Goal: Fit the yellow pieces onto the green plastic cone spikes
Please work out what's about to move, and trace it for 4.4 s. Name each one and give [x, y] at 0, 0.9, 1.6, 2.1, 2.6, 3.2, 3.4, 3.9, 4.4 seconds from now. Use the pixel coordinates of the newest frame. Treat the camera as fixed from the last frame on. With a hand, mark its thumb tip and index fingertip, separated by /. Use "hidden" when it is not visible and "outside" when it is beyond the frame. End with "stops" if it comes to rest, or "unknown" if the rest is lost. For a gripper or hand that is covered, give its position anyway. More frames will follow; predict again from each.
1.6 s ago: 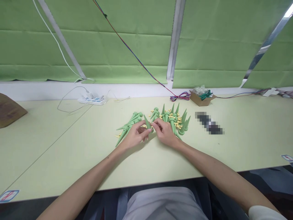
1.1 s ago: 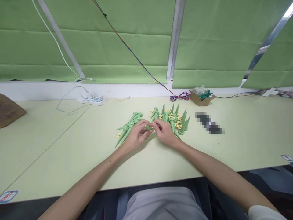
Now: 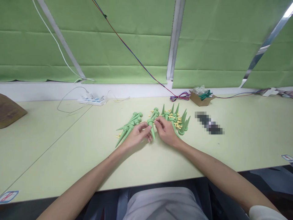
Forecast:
green plastic cone spike: [152, 130] [149, 126] [149, 127] [150, 128] [150, 127] [149, 124] [149, 125] stops

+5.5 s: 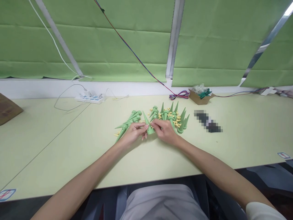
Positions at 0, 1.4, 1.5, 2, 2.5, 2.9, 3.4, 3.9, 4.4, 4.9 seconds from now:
green plastic cone spike: [148, 125] [149, 123] [149, 122] [151, 120] [151, 125] [152, 131] [148, 127] [148, 128] [150, 124] [149, 124]
left hand: [150, 126]/[146, 134] [149, 126]/[150, 126] [148, 125]/[149, 126] [146, 118]/[146, 128] [150, 121]/[153, 136] [153, 128]/[147, 137] [153, 130]/[151, 131] [144, 131]/[152, 126] [149, 120]/[148, 130] [150, 124]/[149, 130]
right hand: [152, 124]/[157, 130] [152, 120]/[157, 126] [152, 119]/[157, 126] [156, 117]/[159, 124] [153, 121]/[156, 127] [152, 122]/[156, 129] [152, 122]/[158, 130] stops

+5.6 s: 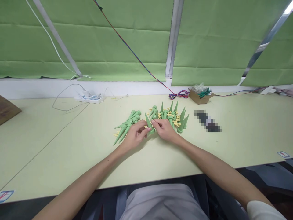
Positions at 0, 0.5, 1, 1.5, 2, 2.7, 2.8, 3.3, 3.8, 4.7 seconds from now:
green plastic cone spike: [149, 123] [148, 123] [148, 122] [149, 122] [149, 122] [149, 122] [149, 121] [149, 122] [148, 124] [146, 131]
yellow plastic valve piece: [153, 127] [153, 126] [153, 124] [150, 129] [150, 129] [150, 128] [150, 128] [149, 129] [149, 131] [149, 135]
right hand: [152, 121]/[160, 128] [152, 121]/[159, 128] [149, 125]/[158, 130] [148, 129]/[154, 133] [148, 129]/[154, 134] [147, 129]/[155, 132] [146, 129]/[155, 132] [146, 130]/[154, 133] [146, 131]/[154, 133] [154, 118]/[157, 124]

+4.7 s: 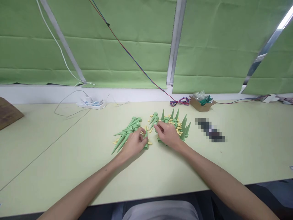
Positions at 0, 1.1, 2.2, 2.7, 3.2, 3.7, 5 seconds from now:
left hand: [147, 137]/[147, 136] [147, 133]/[146, 137] [148, 134]/[148, 140] [149, 135]/[148, 141] [148, 135]/[149, 138] [151, 136]/[151, 138] [150, 129]/[148, 137]
right hand: [155, 125]/[159, 132] [159, 138]/[156, 138] [156, 138]/[153, 138] [155, 137]/[153, 140] [155, 127]/[153, 132] [152, 129]/[152, 135] [151, 131]/[149, 132]

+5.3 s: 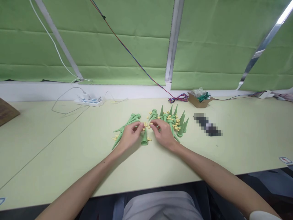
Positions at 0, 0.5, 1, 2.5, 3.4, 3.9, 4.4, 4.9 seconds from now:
green plastic cone spike: [145, 138] [145, 137] [146, 138] [142, 127] stops
yellow plastic valve piece: [149, 139] [150, 140] [150, 141] [147, 129] stops
left hand: [145, 124]/[144, 131] [151, 135]/[149, 134] [149, 137]/[151, 137] [147, 124]/[146, 130] stops
right hand: [151, 125]/[149, 126] [153, 123]/[151, 125] [153, 124]/[151, 125] [150, 127]/[148, 128] [149, 129]/[147, 131] [148, 129]/[146, 130] [148, 129]/[147, 130] [148, 127]/[152, 135]

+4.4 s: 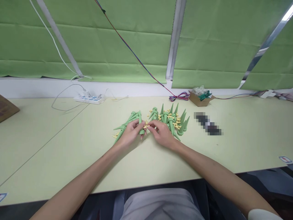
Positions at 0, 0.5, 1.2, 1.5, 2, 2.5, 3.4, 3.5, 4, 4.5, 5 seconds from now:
right hand: [148, 127]/[147, 129] [148, 125]/[152, 133] [148, 127]/[147, 128] [149, 127]/[149, 130] [149, 124]/[154, 133] [148, 128]/[148, 128] [149, 125]/[154, 133] [148, 125]/[153, 133] [148, 128]/[148, 130] [149, 126]/[151, 133] [149, 125]/[152, 135]

